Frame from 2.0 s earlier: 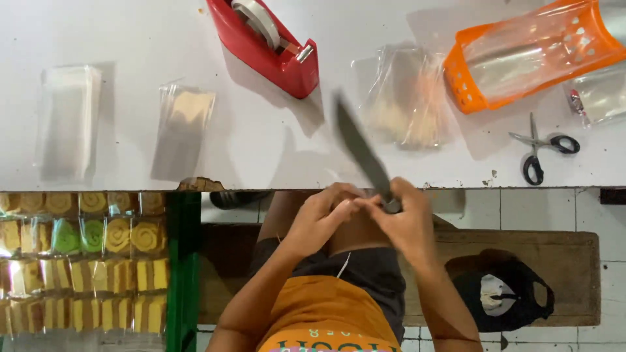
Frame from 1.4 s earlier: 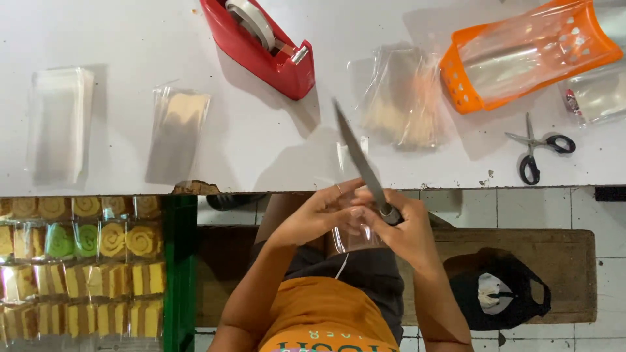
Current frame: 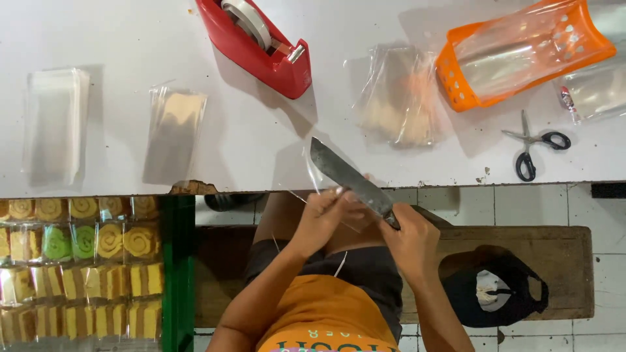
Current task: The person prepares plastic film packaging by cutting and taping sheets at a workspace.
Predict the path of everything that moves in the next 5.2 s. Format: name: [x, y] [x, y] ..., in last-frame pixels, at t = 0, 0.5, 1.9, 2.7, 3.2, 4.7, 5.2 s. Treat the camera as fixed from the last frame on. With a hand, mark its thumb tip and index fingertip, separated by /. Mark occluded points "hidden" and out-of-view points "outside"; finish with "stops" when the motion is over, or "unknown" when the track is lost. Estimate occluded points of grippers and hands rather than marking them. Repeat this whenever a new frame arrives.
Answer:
kitchen knife with dark handle: [354, 183] [356, 194] [408, 218] [378, 200] [360, 194] [460, 188] [423, 173]
clear plastic film sleeve: [337, 191] [335, 215] [319, 197] [334, 223] [331, 217] [394, 94] hidden
left hand: [354, 194]/[358, 211] [348, 205]/[348, 211] [317, 184]/[319, 195] [340, 214]/[344, 211] [337, 206]/[337, 211] [416, 91]/[384, 40] [175, 126]/[162, 128]
right hand: [383, 215]/[389, 215] [394, 213]/[407, 223] [431, 229]/[453, 249] [414, 215]/[430, 227] [397, 212]/[414, 220] [434, 218]/[431, 232] [405, 205]/[405, 220]

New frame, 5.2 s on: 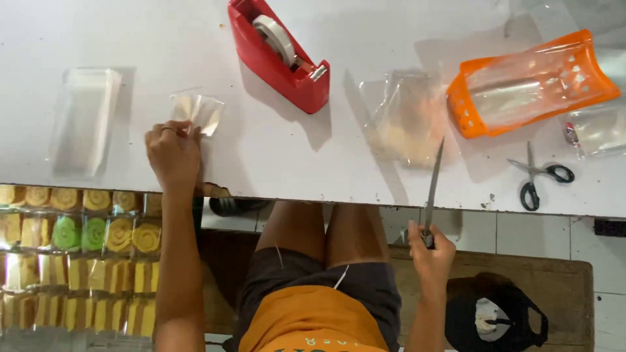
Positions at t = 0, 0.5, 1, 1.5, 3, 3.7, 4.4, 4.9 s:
kitchen knife with dark handle: [432, 194] [426, 205] [389, 188] [398, 210] [362, 202] [360, 203] [477, 190] [366, 172]
clear plastic film sleeve: [194, 119] [85, 138] [349, 200] [313, 175] [360, 223] [349, 232] [346, 245] [358, 227]
left hand: [198, 128]/[186, 129] [98, 144]/[120, 134] [360, 209]/[357, 198] [331, 175]/[320, 146] [364, 219]/[345, 241] [366, 224]/[341, 240] [340, 241]/[327, 255] [353, 222]/[351, 213]
right hand: [413, 224]/[411, 239] [411, 233]/[412, 253] [354, 223]/[354, 224] [381, 241]/[378, 245] [384, 234]/[392, 239] [382, 234]/[396, 233] [452, 226]/[445, 226] [362, 214]/[373, 222]

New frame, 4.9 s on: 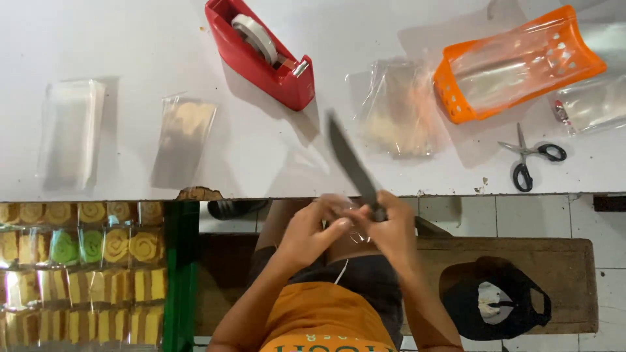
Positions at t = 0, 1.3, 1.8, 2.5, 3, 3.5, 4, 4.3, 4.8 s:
kitchen knife with dark handle: [354, 168] [364, 217] [363, 200] [353, 198] [500, 159] [390, 165] [402, 199] [381, 237] [361, 233]
clear plastic film sleeve: [350, 223] [320, 184] [339, 202] [332, 210] [268, 211] [353, 229] [330, 208] [310, 173] [322, 181]
left hand: [344, 218]/[342, 209] [311, 175]/[308, 174] [328, 208]/[349, 196] [360, 215]/[352, 231] [299, 213]/[292, 237] [364, 247]/[356, 197] [309, 186]/[318, 181] [297, 170]/[304, 166] [308, 177]/[316, 166]
right hand: [353, 210]/[365, 217] [383, 247]/[394, 243] [384, 232]/[390, 231] [380, 226]/[392, 225] [481, 199]/[491, 215] [358, 214]/[357, 207] [388, 222]/[389, 237] [389, 260]/[403, 267] [382, 254]/[397, 262]

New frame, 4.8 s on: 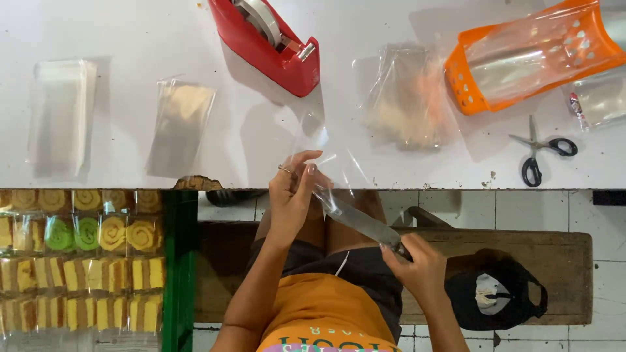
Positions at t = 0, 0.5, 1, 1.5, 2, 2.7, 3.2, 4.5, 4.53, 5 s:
kitchen knife with dark handle: [364, 223] [371, 242] [351, 221] [359, 222] [349, 222] [364, 195] [378, 193] [364, 195] [363, 194] [377, 196]
clear plastic film sleeve: [328, 171] [301, 152] [298, 155] [304, 160] [291, 152] [344, 209] [341, 213] [342, 200] [342, 200] [325, 209]
left hand: [313, 166]/[322, 155] [295, 152]/[310, 149] [294, 155]/[311, 146] [290, 153]/[306, 142] [288, 157]/[304, 145] [351, 194]/[352, 194] [331, 210]/[339, 177] [344, 203]/[322, 164] [347, 202]/[326, 164] [325, 196]/[333, 203]
right hand: [386, 245]/[400, 254] [385, 256]/[396, 263] [367, 244]/[378, 247] [373, 241]/[380, 242] [368, 244]/[374, 241] [385, 213]/[403, 217] [397, 213]/[418, 220] [378, 222]/[390, 241] [378, 224]/[391, 241] [401, 215]/[418, 233]

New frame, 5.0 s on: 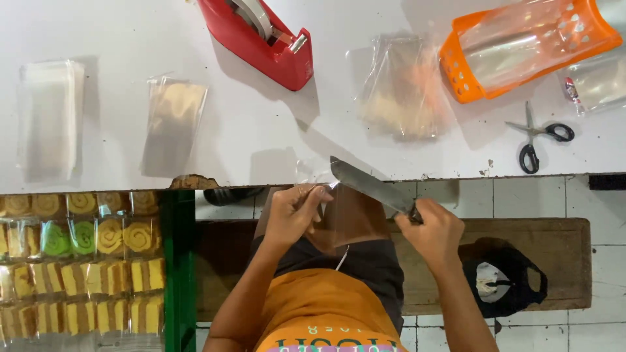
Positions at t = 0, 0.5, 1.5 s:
kitchen knife with dark handle: [375, 189] [450, 174] [384, 206]
clear plastic film sleeve: [323, 203] [293, 207] [306, 213]
left hand: [322, 190]/[330, 197] [300, 193]/[304, 210] [313, 187]/[307, 195]
right hand: [399, 207]/[416, 224] [450, 207]/[452, 224] [395, 223]/[415, 239]

